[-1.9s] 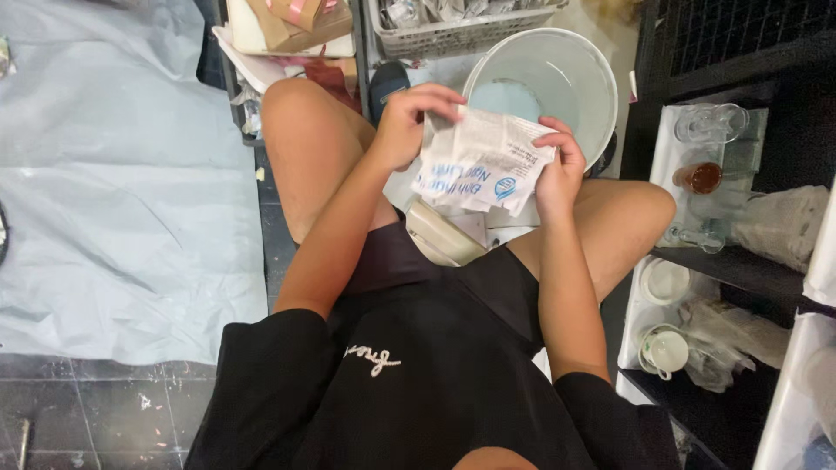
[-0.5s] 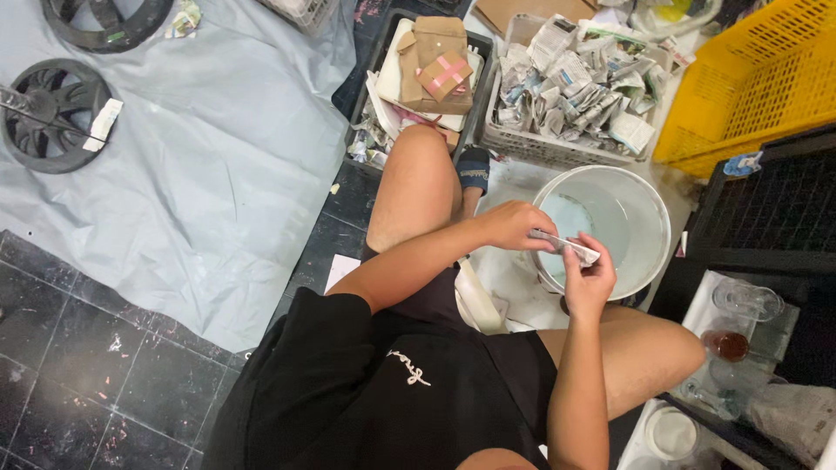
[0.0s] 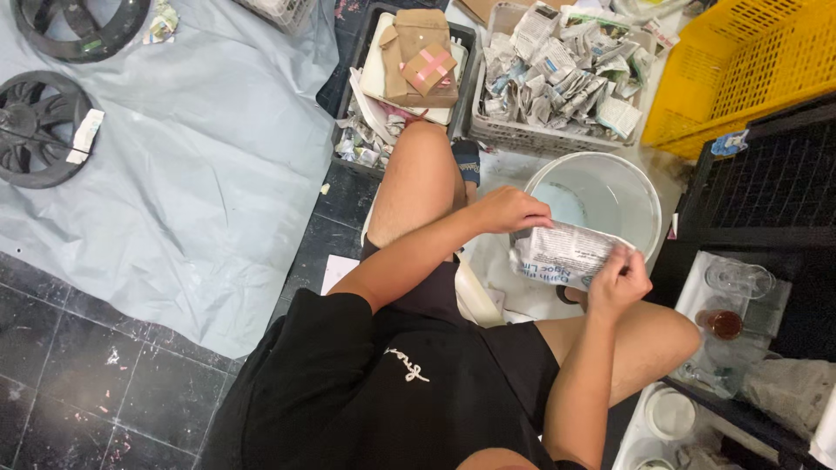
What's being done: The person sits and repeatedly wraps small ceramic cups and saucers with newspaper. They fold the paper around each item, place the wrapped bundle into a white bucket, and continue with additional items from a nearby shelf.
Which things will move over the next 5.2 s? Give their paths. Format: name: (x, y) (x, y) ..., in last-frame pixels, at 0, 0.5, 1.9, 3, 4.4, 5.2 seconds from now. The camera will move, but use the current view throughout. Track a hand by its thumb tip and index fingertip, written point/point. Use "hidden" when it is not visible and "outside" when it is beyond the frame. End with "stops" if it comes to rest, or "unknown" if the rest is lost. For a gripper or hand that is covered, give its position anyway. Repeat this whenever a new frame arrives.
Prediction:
newspaper sheet with blue lettering: (567, 255) (575, 249) (565, 214) (562, 228) (544, 228) (535, 226)
left hand: (550, 226)/(545, 222) (545, 212)/(545, 209) (540, 191)/(536, 193) (531, 199)/(547, 204) (543, 196)/(550, 181) (504, 176)/(511, 164)
right hand: (622, 246)/(615, 255) (639, 250)/(634, 249) (572, 245)/(583, 228) (609, 243)/(616, 227) (549, 247)/(554, 240) (545, 234)/(544, 234)

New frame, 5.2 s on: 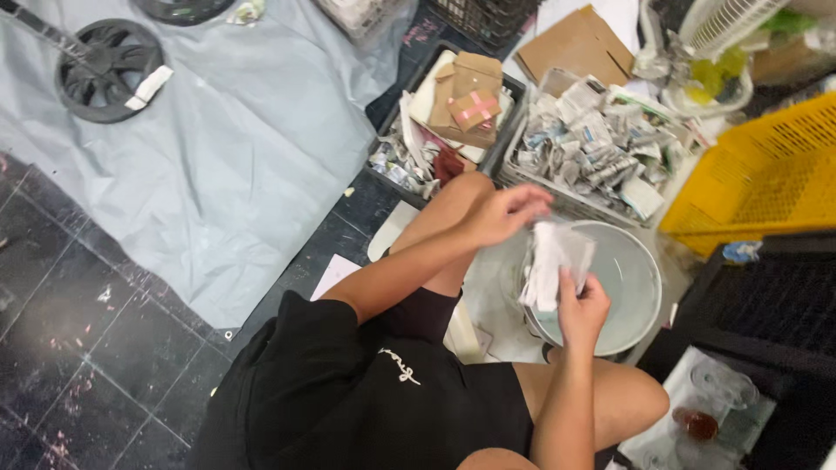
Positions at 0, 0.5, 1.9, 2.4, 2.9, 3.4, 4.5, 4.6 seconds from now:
newspaper sheet with blue lettering: (556, 262) (573, 239) (599, 266) (581, 269) (574, 268) (574, 265) stops
left hand: (540, 208)/(549, 199) (554, 229)/(551, 229) (580, 255)/(588, 239) (561, 241)/(578, 253) (569, 256)/(579, 248) (559, 248)/(577, 249) (571, 255)/(574, 251) (571, 254)/(574, 250)
right hand: (565, 271)/(563, 272) (596, 268)/(627, 257) (614, 278)/(620, 276) (611, 284)/(614, 275) (590, 275)/(593, 272) (579, 273)/(582, 261) (583, 266)/(575, 266) (581, 263)/(573, 261)

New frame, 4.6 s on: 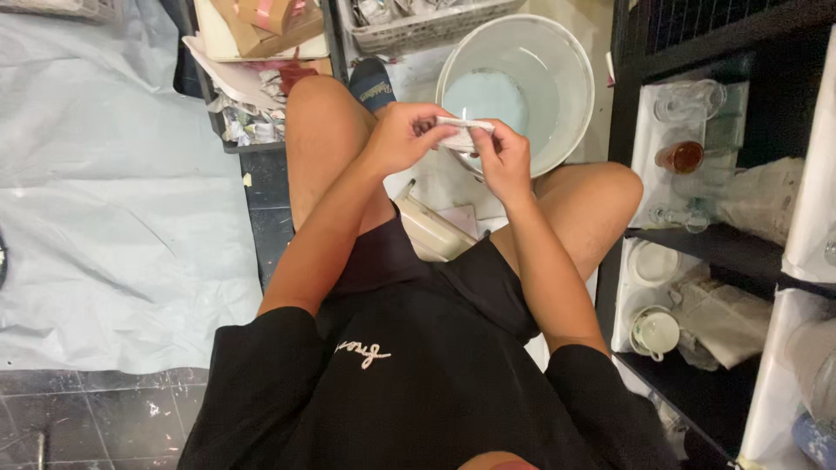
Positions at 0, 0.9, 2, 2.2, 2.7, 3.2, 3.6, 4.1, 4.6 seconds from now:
newspaper sheet with blue lettering: (462, 133) outside hidden hidden hidden hidden hidden hidden hidden
left hand: (453, 129)/(454, 122) (431, 88)/(439, 75) (502, 108)/(510, 97) (531, 132)/(539, 121) (548, 147)/(558, 139) (558, 173)/(574, 164) (560, 174)/(575, 165) (556, 178)/(574, 164) (562, 180)/(582, 167)
right hand: (473, 127)/(467, 129) (571, 0)/outside outside outside outside (670, 282)/(682, 275) (682, 245)/(703, 249) (659, 236)/(681, 240) (673, 239)/(701, 246)

